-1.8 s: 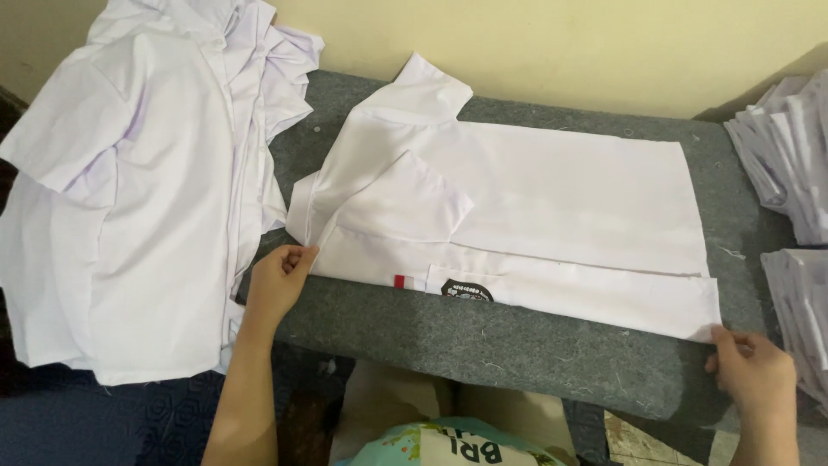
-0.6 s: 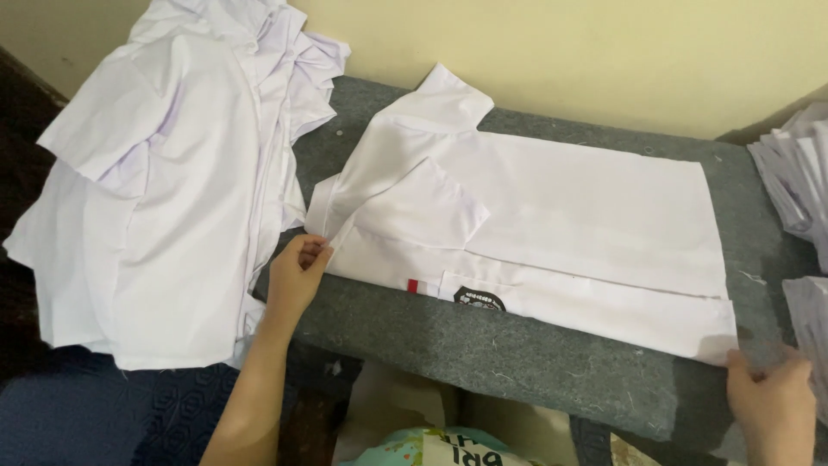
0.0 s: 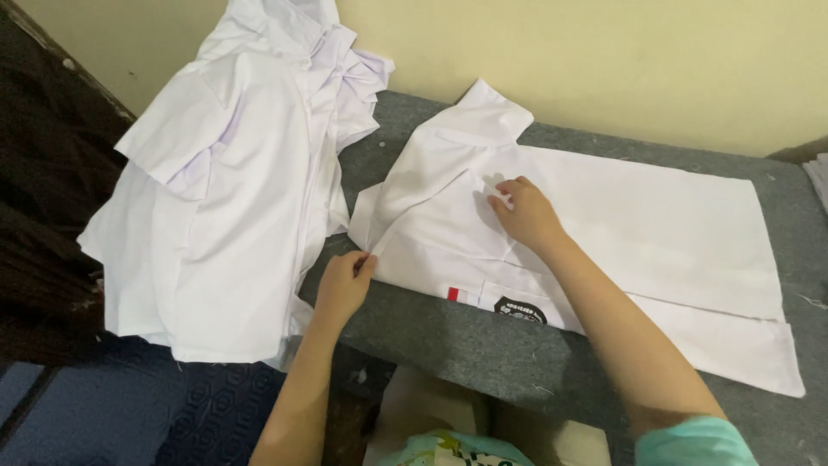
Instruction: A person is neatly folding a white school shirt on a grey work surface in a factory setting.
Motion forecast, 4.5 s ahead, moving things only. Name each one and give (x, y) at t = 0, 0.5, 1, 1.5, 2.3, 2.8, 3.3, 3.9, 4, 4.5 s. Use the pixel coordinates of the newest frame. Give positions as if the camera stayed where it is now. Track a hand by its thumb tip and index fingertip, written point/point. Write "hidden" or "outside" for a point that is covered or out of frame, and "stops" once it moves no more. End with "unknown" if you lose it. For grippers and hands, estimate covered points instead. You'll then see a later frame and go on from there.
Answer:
left hand: (376, 258)/(370, 260) (372, 259)/(368, 259) (371, 259)/(360, 245) (460, 273)/(452, 235) (404, 222)/(397, 228) (400, 216)/(393, 225) (485, 272)/(477, 250) (504, 299)/(495, 263) (478, 287)/(474, 258) (415, 248)/(392, 227)
right hand: (494, 199)/(500, 189) (473, 173)/(482, 177) (482, 178)/(493, 170) (574, 325)/(579, 286) (757, 324)/(794, 340) (769, 326)/(779, 343) (761, 328)/(792, 320) (739, 328)/(798, 324) (756, 333)/(809, 330) (683, 298)/(670, 298)

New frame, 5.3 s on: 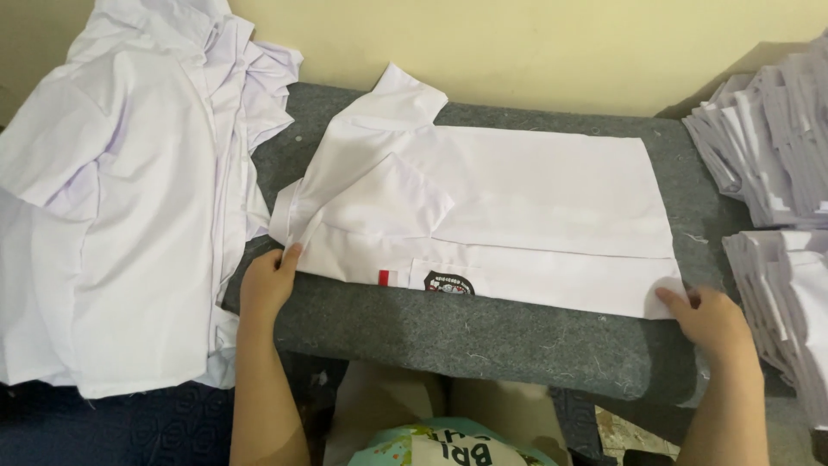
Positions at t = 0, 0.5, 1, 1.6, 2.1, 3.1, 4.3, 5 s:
white school shirt with badge: (477, 212) (490, 239) (485, 239) (490, 234) (477, 228) (481, 233) stops
left hand: (297, 245)/(280, 279) (298, 275)/(279, 313) (333, 272)/(324, 275) (420, 307)/(408, 269) (326, 241)/(322, 230) (349, 267)/(353, 226) (341, 276)/(352, 233) (349, 251)/(354, 231)
right hand: (663, 291)/(688, 302) (697, 324)/(711, 356) (565, 257)/(581, 241) (417, 213)/(432, 203) (430, 282)/(424, 261) (431, 274)/(430, 257) (435, 280)/(437, 258) (441, 275)/(445, 251)

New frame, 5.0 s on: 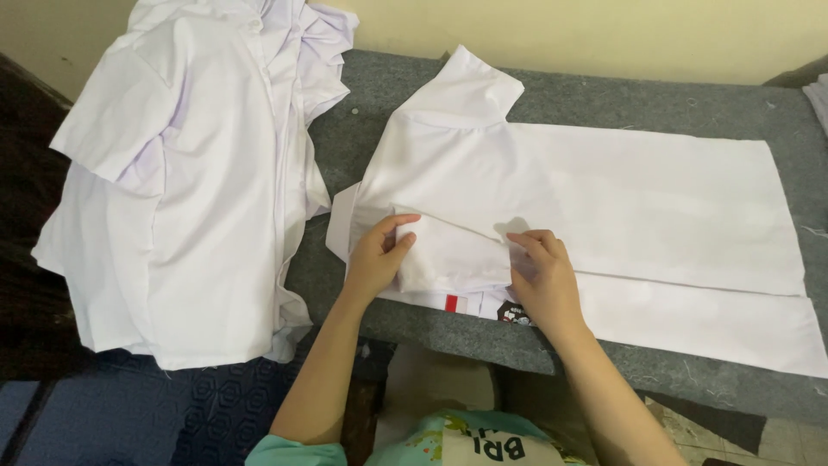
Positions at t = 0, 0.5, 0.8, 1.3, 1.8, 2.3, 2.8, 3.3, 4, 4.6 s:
left hand: (409, 239)/(414, 218) (416, 245)/(412, 206) (416, 246)/(410, 207) (440, 250)/(435, 218) (475, 283)/(452, 234) (452, 257)/(435, 223) (440, 258)/(426, 214) (447, 262)/(422, 213) (391, 222)/(384, 239) (389, 224)/(383, 221)
right hand: (505, 268)/(511, 242) (509, 254)/(503, 243) (511, 249)/(503, 242) (507, 250)/(509, 250) (498, 263)/(497, 258) (471, 275)/(462, 247) (476, 294)/(492, 250) (736, 299)/(758, 263) (774, 303)/(783, 296) (778, 300)/(787, 300)

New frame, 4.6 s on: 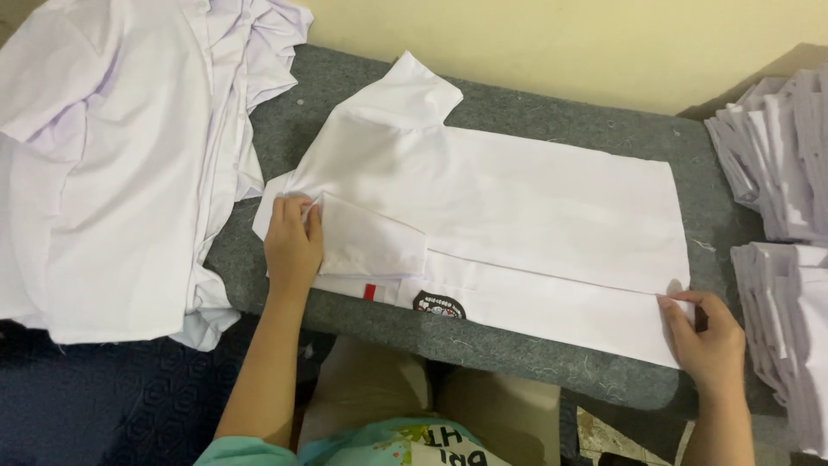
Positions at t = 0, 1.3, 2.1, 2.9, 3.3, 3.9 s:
left hand: (315, 209)/(310, 207) (274, 270)/(264, 259) (277, 254)/(273, 265) (276, 266)/(269, 260) (275, 257)/(273, 266) (275, 262)/(275, 263)
right hand: (666, 304)/(674, 305) (685, 313)/(692, 308) (695, 312)/(695, 315) (681, 343)/(698, 374) (684, 324)/(722, 310) (638, 310)/(692, 295)

